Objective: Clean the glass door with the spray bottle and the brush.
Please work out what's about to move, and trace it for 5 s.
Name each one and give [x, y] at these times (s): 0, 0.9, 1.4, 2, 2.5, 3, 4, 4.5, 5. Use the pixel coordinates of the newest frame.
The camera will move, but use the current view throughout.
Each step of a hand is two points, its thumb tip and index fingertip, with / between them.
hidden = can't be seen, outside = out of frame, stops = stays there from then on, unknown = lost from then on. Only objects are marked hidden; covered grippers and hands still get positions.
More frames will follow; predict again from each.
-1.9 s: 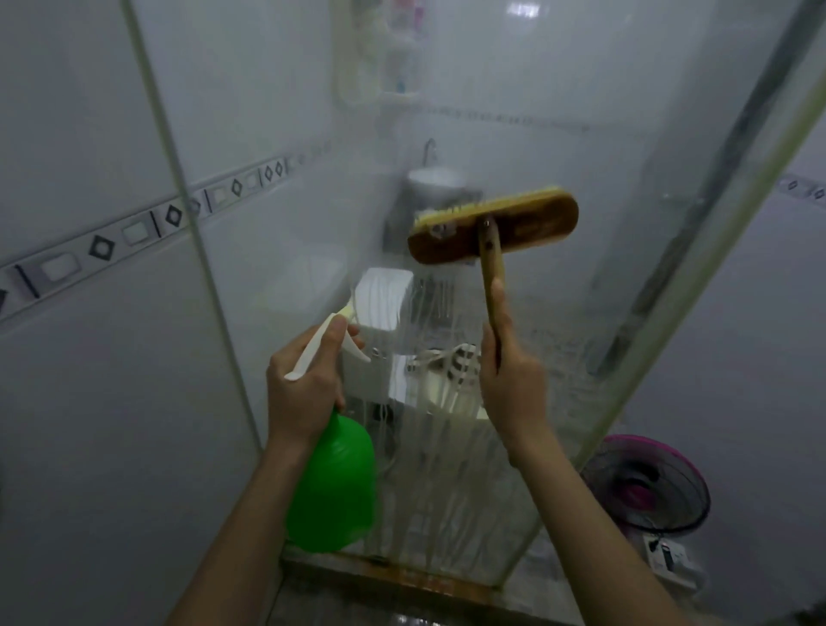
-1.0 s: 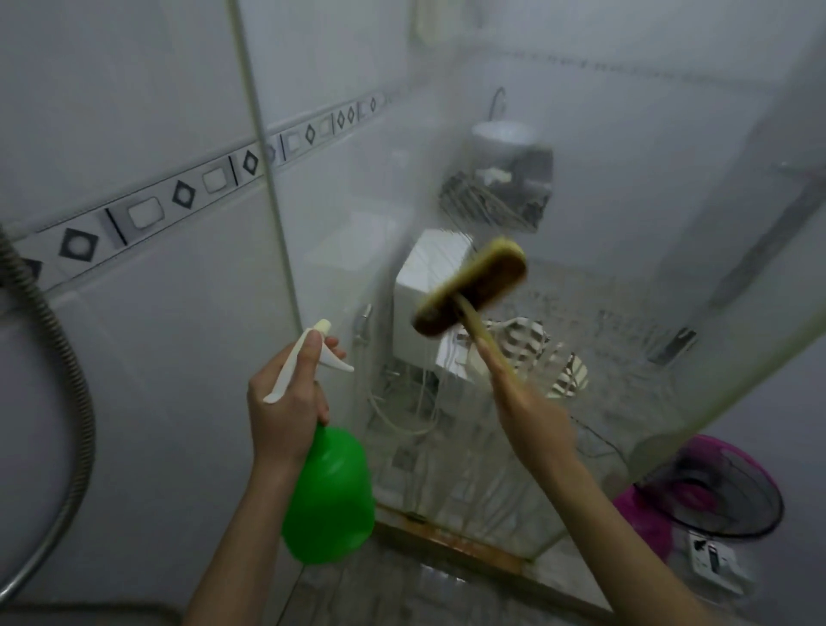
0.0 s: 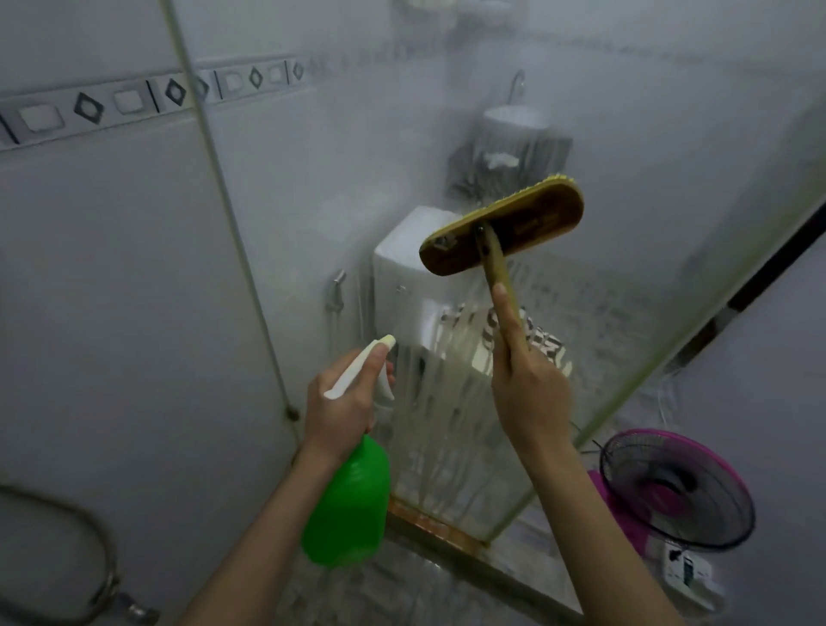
green spray bottle: [351, 480] [394, 462] [374, 473] [359, 478] [357, 486] [375, 493] [370, 495] [357, 519] [349, 550]
wooden-handled scrub brush: [492, 243] [491, 361] [480, 403] [457, 387] [462, 414] [509, 450] [479, 467] [443, 453] [413, 437]
left hand: [379, 343]/[388, 374] [410, 392]/[422, 402] [391, 403]/[406, 410] [367, 410]/[384, 420] [365, 414]/[380, 427] [389, 422]/[402, 437] [387, 429]/[398, 441] [359, 459]/[373, 468] [356, 491]/[365, 505]
right hand: [501, 332]/[511, 287] [491, 384]/[509, 366] [474, 429]/[488, 411] [456, 415]/[468, 398] [457, 445]/[469, 430] [497, 476]/[513, 467] [466, 495]/[479, 482] [438, 472]/[446, 465] [421, 458]/[424, 443]

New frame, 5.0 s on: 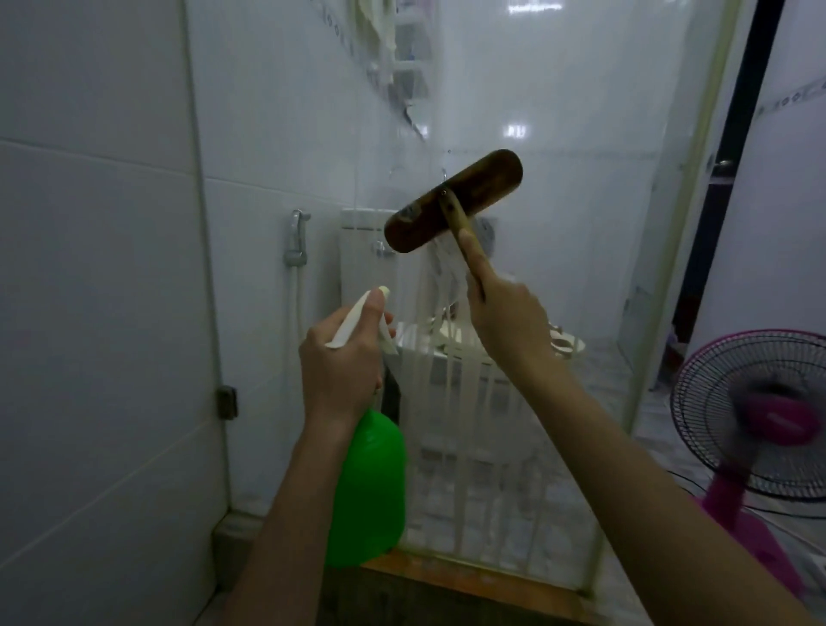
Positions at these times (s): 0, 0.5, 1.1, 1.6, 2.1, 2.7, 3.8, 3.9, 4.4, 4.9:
green spray bottle: [369, 462] [365, 457] [299, 460] [266, 468] [221, 489] [186, 530] [283, 527] [296, 533] [317, 541] [335, 580]
wooden-handled scrub brush: [456, 213] [454, 226] [442, 272] [405, 285] [342, 308] [304, 337] [456, 411] [463, 431] [499, 414] [537, 395]
left hand: [375, 287]/[396, 319] [356, 287]/[380, 310] [271, 304]/[299, 327] [235, 315]/[264, 333] [193, 336]/[217, 351] [188, 379]/[210, 396] [304, 382]/[322, 404] [319, 385]/[336, 407] [344, 395]/[360, 416] [376, 430]/[390, 449]
right hand: [473, 272]/[475, 223] [473, 290]/[473, 241] [474, 337]/[464, 288] [440, 346]/[425, 294] [388, 367]/[357, 316] [351, 397]/[319, 348] [467, 483]/[469, 434] [471, 504]/[473, 453] [499, 484]/[507, 436] [527, 459]/[541, 419]

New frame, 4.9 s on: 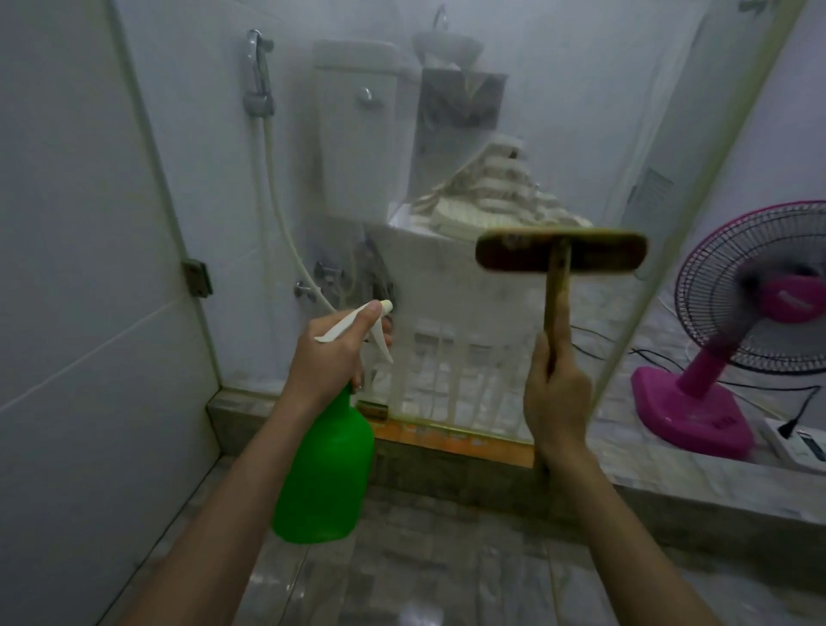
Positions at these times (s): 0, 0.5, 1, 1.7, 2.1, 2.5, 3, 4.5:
green spray bottle: [333, 449] [382, 513] [376, 560] [373, 583] [345, 560] [280, 568] [219, 561] [174, 589]
wooden-handled scrub brush: [560, 265] [583, 265] [566, 361] [535, 395] [448, 392] [433, 391] [319, 337] [236, 343]
left hand: [372, 302]/[388, 324] [398, 369]/[417, 387] [391, 415]/[408, 431] [398, 442]/[410, 469] [355, 416]/[376, 444] [286, 422]/[312, 444] [215, 424]/[241, 437] [161, 446]/[186, 451]
right hand: [540, 335]/[561, 292] [553, 342]/[585, 309] [545, 426]/[571, 395] [518, 459]/[537, 426] [454, 457]/[458, 412] [460, 463]/[445, 414] [354, 395]/[330, 354] [294, 385]/[246, 350]

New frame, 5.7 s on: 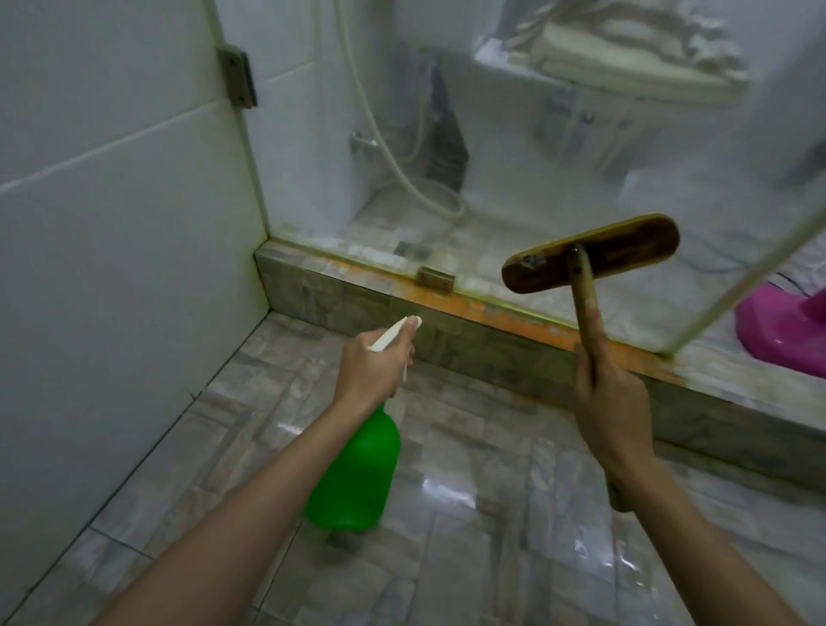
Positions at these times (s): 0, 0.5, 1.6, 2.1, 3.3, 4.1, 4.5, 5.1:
green spray bottle: [361, 452] [439, 455] [479, 454] [391, 457] [361, 465] [439, 435] [432, 438] [409, 435]
wooden-handled scrub brush: [582, 268] [656, 312] [651, 361] [622, 356] [487, 313] [645, 367] [645, 365] [633, 356]
left hand: [413, 315]/[415, 357] [494, 326]/[493, 366] [535, 329]/[539, 363] [427, 328]/[443, 346] [394, 339]/[410, 352] [497, 314]/[498, 353] [491, 317]/[493, 351] [459, 315]/[463, 340]
right hand: [578, 352]/[601, 300] [641, 378]/[671, 333] [639, 405]/[666, 367] [606, 391]/[631, 359] [472, 349]/[488, 311] [634, 385]/[672, 367] [634, 360]/[603, 386] [620, 340]/[606, 369]

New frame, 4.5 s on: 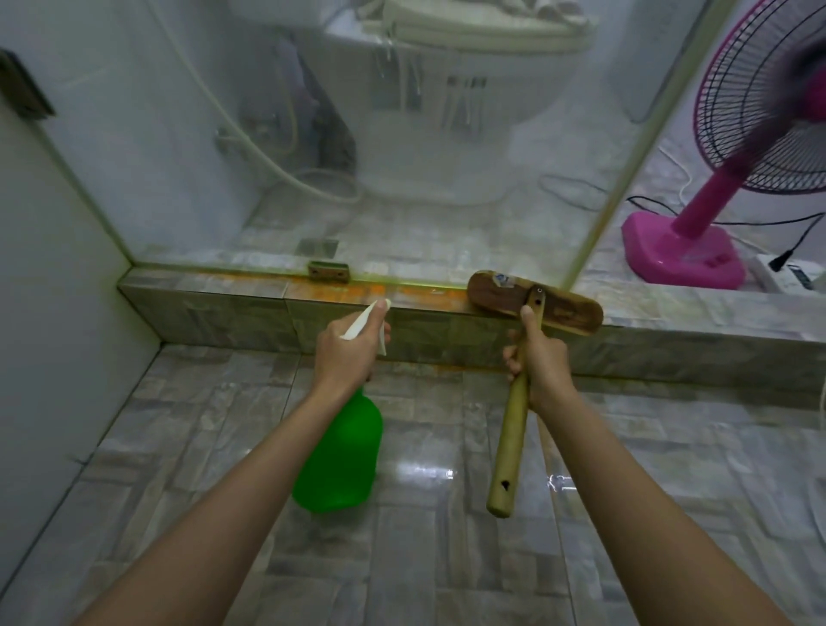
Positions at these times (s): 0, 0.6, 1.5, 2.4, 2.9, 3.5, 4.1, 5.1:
green spray bottle: [345, 435] [320, 439] [307, 449] [265, 458] [260, 464] [261, 462] [263, 458] [302, 458]
wooden-handled scrub brush: [534, 310] [524, 304] [506, 305] [447, 298] [430, 297] [447, 294] [432, 293] [525, 301]
left hand: [379, 298]/[391, 331] [345, 303]/[359, 328] [324, 314]/[342, 334] [274, 322]/[297, 336] [267, 323]/[290, 338] [270, 324]/[292, 334] [270, 322]/[291, 336] [315, 325]/[337, 345]
right hand: [524, 308]/[503, 339] [510, 292]/[503, 322] [483, 290]/[476, 324] [428, 284]/[421, 322] [418, 286]/[406, 324] [428, 283]/[430, 321] [416, 285]/[417, 318] [510, 290]/[509, 322]

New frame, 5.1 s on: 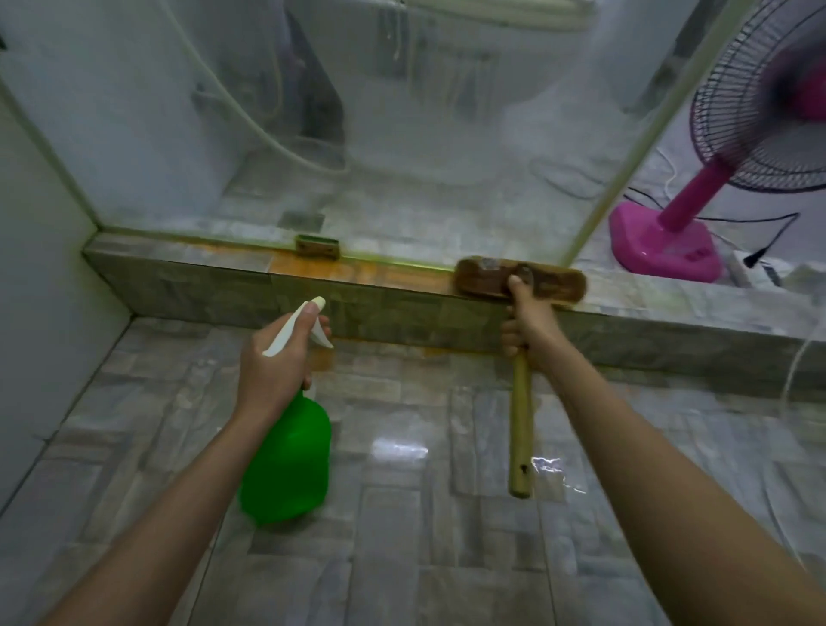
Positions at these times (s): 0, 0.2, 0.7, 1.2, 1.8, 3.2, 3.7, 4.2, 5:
green spray bottle: [290, 440] [316, 433] [242, 450] [319, 433] [427, 404] [292, 426] [196, 463] [221, 442] [258, 206]
wooden-handled scrub brush: [520, 288] [423, 273] [433, 275] [598, 299] [557, 293] [478, 283] [414, 276] [430, 199] [535, 48]
left hand: [307, 303]/[329, 326] [337, 299]/[356, 323] [253, 302]/[282, 318] [347, 303]/[363, 320] [475, 286]/[477, 318] [300, 288]/[323, 308] [185, 312]/[221, 341] [219, 286]/[253, 310] outside
right hand: [506, 277]/[504, 309] [407, 267]/[411, 298] [421, 267]/[423, 296] [592, 287]/[591, 320] [549, 282]/[539, 316] [467, 272]/[454, 312] [398, 265]/[388, 305] [410, 191]/[410, 242] [507, 56]/[503, 127]

